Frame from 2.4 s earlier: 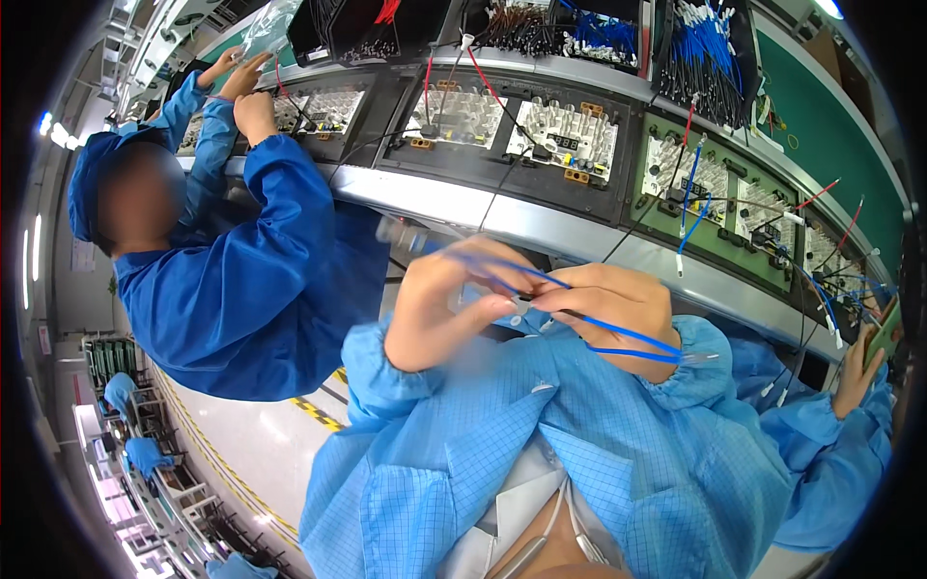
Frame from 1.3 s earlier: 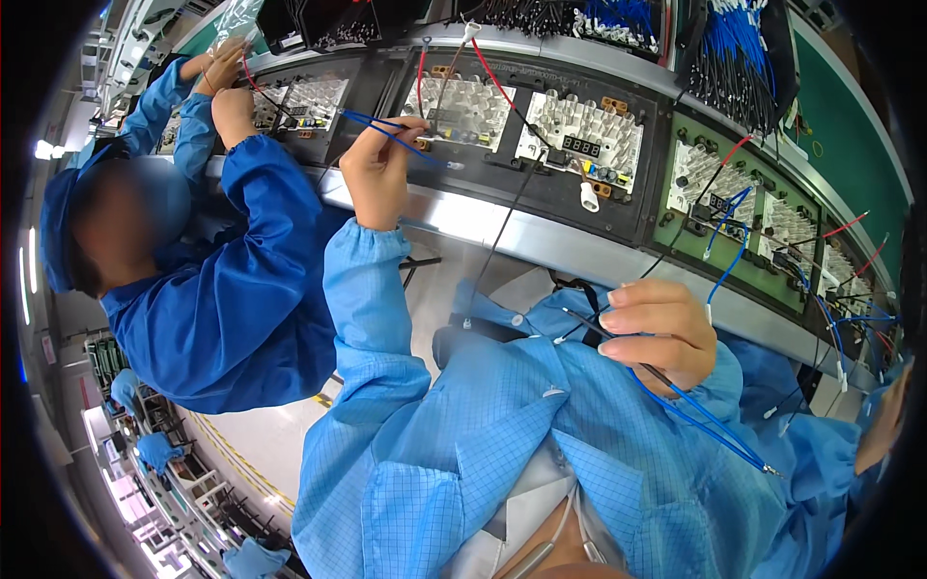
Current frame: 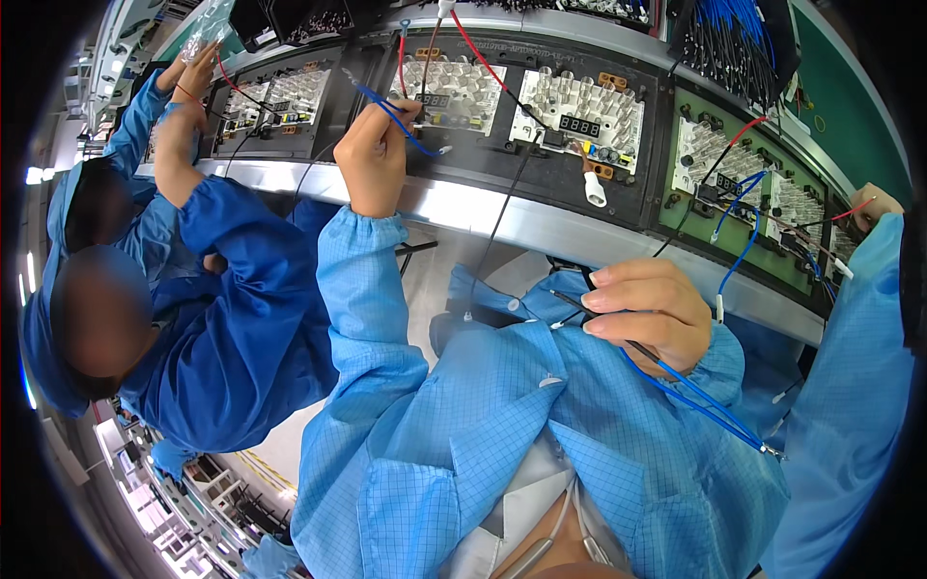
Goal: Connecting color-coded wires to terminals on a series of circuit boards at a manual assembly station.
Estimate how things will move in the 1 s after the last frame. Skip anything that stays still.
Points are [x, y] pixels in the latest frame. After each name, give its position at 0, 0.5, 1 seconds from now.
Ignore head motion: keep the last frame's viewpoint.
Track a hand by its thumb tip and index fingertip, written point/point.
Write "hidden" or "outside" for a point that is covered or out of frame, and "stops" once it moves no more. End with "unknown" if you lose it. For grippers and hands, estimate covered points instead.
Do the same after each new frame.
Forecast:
forked blue wire with metal terminals: [391, 113] [402, 92] [401, 70]
forked blue wire with metal terminals: [692, 394] [687, 375] [666, 312]
left hand: [394, 118]/[409, 104] [408, 106]/[415, 91] [404, 83]/[408, 76]
right hand: [583, 333]/[592, 323] [579, 309]/[579, 299] [574, 266]/[568, 256]

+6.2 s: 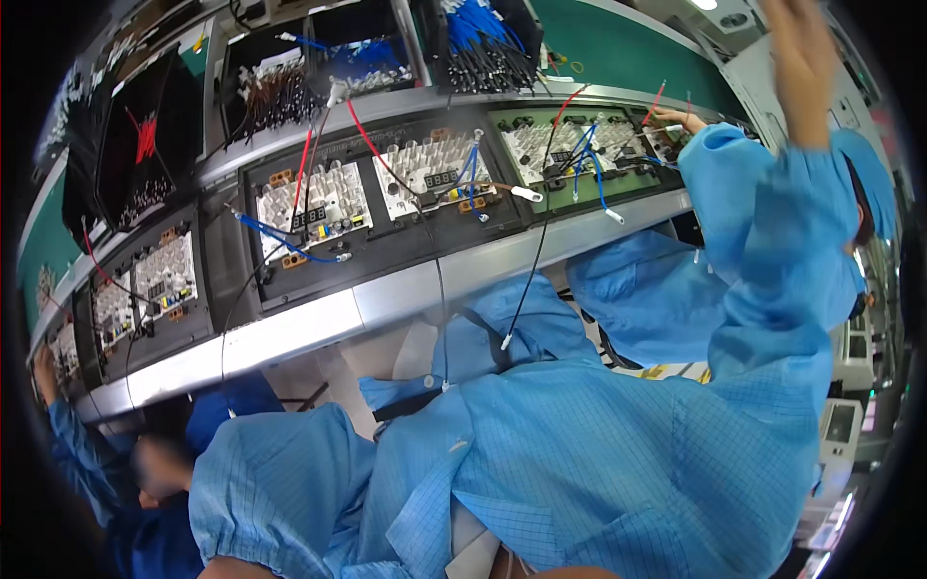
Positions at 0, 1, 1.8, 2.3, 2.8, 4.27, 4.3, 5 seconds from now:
blue wire with white connector: hidden hidden hidden hidden [388, 420] [336, 269] [336, 267] [332, 237]
blue wire with white connector: hidden hidden hidden hidden [386, 435] [658, 286] [658, 286] [648, 291]
right hand: outside [477, 4]/[487, 1] outside outside [476, 416]/[484, 399] [605, 319]/[576, 286] [606, 320]/[576, 287] [586, 321]/[564, 289]

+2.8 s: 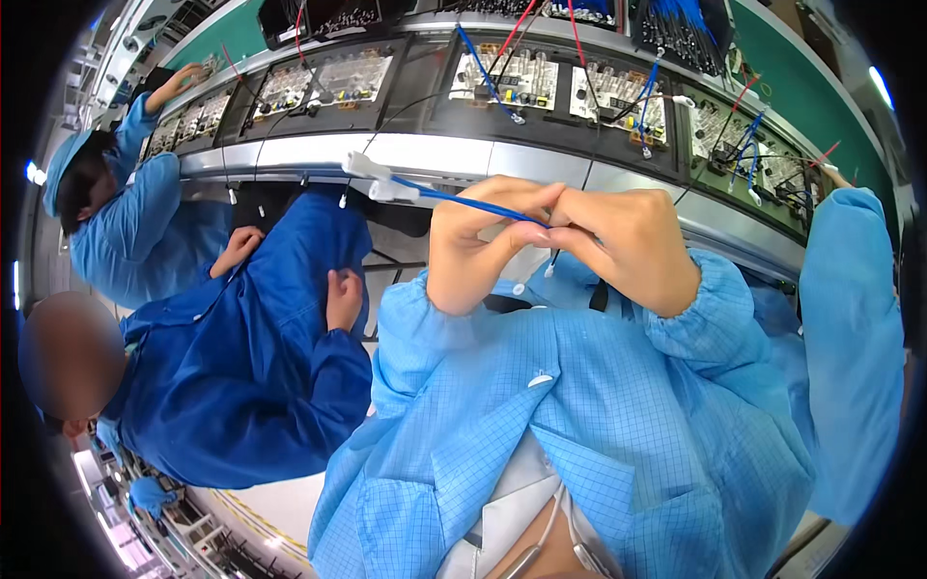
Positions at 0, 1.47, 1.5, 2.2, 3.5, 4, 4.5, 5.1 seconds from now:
blue wire with white connector: [471, 204] [498, 80] [499, 77] [502, 64] [514, 62] [523, 57] [536, 66] [476, 82]
blue wire with white connector: [463, 200] [755, 178] [756, 179] [745, 178] [764, 175] [777, 168] [793, 164] [714, 78]
left hand: [545, 232]/[557, 192] [513, 72]/[516, 57] [514, 71]/[516, 56] [512, 71]/[511, 56] [511, 65]/[514, 56] [507, 62]/[509, 52] [512, 64]/[522, 55] [491, 92]/[497, 63]
right hand: [552, 236]/[568, 224] [706, 204]/[689, 174] [707, 204]/[689, 175] [688, 199]/[678, 174] [723, 181]/[716, 167] [751, 175]/[738, 155] [762, 163]/[750, 151] [685, 86]/[680, 86]

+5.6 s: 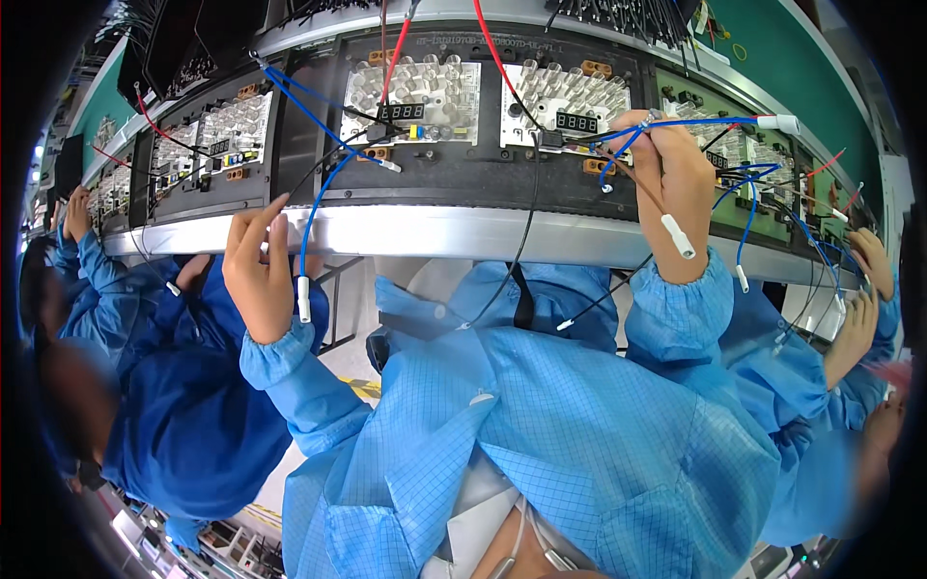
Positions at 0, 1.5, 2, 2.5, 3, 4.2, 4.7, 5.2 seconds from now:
blue wire with white connector: [695, 123] [658, 216] [658, 216] [658, 216] hidden hidden hidden hidden
brown wire with white connector: hidden hidden hidden hidden hidden hidden [99, 273] [132, 194]
brown wire with white connector: hidden hidden hidden hidden hidden hidden [81, 315] [188, 296]
left hand: [280, 216]/[281, 200] [321, 181]/[318, 166] [305, 216]/[302, 204] [304, 256]/[303, 244] [321, 252]/[320, 237] [314, 254]/[318, 237] [162, 274]/[130, 253] [214, 262]/[199, 256]
right hand: [628, 131]/[623, 126] [678, 208]/[679, 179] [829, 474]/[842, 461] unknown

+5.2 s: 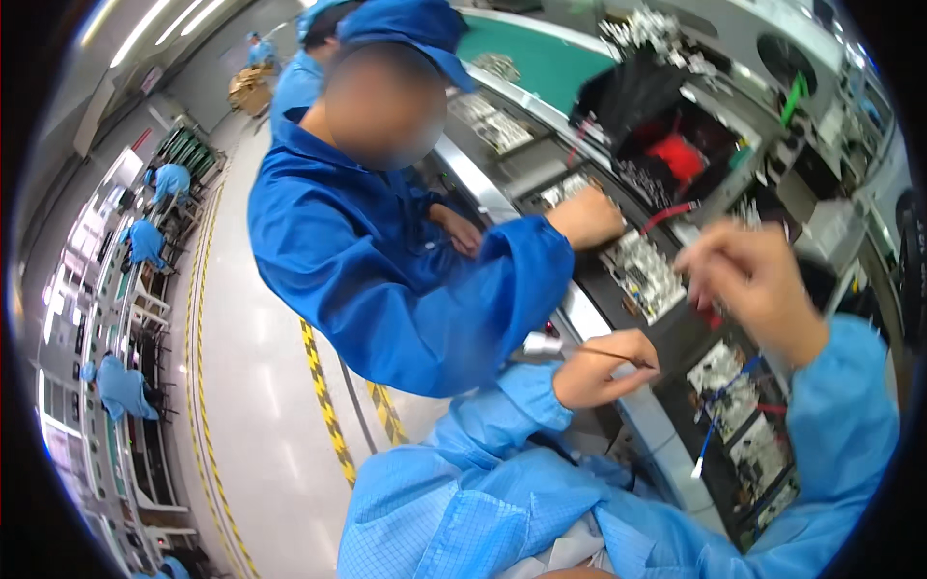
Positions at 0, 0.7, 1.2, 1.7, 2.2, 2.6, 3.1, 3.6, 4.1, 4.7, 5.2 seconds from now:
brown wire with white connector: [630, 255] [649, 243] [645, 258] [606, 261] hidden hidden hidden [652, 264] stops
brown wire with white connector: [591, 350] [518, 387] [519, 370] [528, 363] [527, 353] [527, 323] [561, 294] [591, 267] [599, 164] [712, 218] [597, 197]
left hand: [644, 374]/[649, 364] [563, 371]/[569, 363] [561, 359]/[565, 352] [563, 352]/[567, 346] [561, 339]/[568, 335] [556, 320]/[566, 316] [578, 327]/[583, 321] [619, 282]/[620, 271] [631, 192]/[629, 191] [724, 229]/[724, 227] [610, 218]/[607, 215]
right hand: [695, 265]/[688, 269] [637, 269]/[633, 267] [632, 272]/[627, 267] [616, 270]/[612, 264] [642, 305]/[625, 290] [630, 371]/[642, 345] [642, 230]/[642, 215] [624, 213]/[610, 204] [698, 224]/[688, 229] [805, 255]/[795, 257] [771, 243]/[759, 244]

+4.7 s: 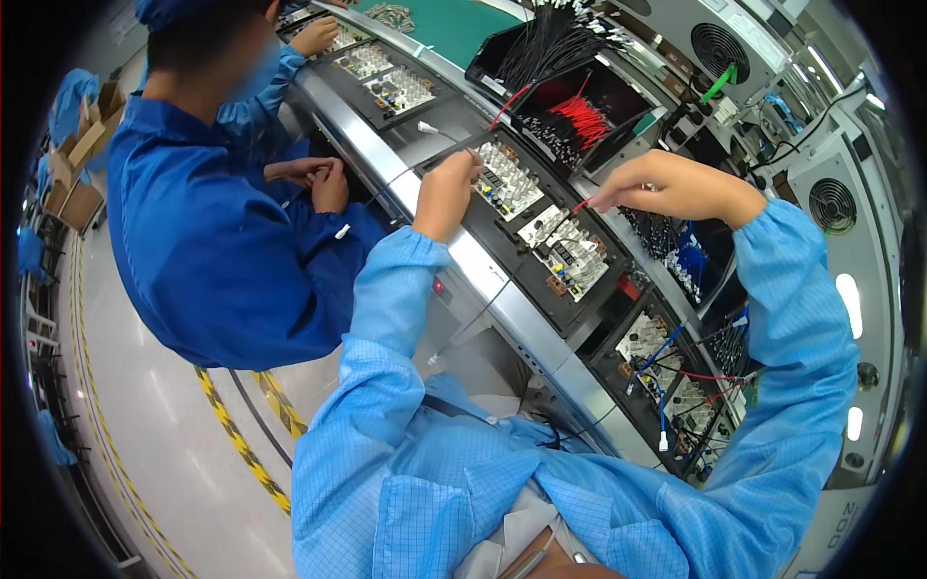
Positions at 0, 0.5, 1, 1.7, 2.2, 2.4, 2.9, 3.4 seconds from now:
brown wire with white connector: [453, 142] [248, 157] [226, 131] [221, 137] [220, 135] [224, 143] [224, 143] hidden
bunch of forked blue wires: hidden hidden hidden [604, 147] [635, 108] [676, 67] hidden [146, 493]
left hand: [495, 156]/[495, 153] [284, 176]/[283, 172] [262, 151]/[264, 148] [263, 147]/[260, 145] [252, 161]/[248, 158] [247, 169]/[243, 169] [223, 204]/[224, 208] [137, 485]/[106, 450]
right hand: [641, 185]/[618, 189] [380, 168]/[390, 175] [605, 68]/[602, 84] [598, 181]/[611, 179] [627, 140]/[643, 150] [665, 109]/[682, 121] unknown

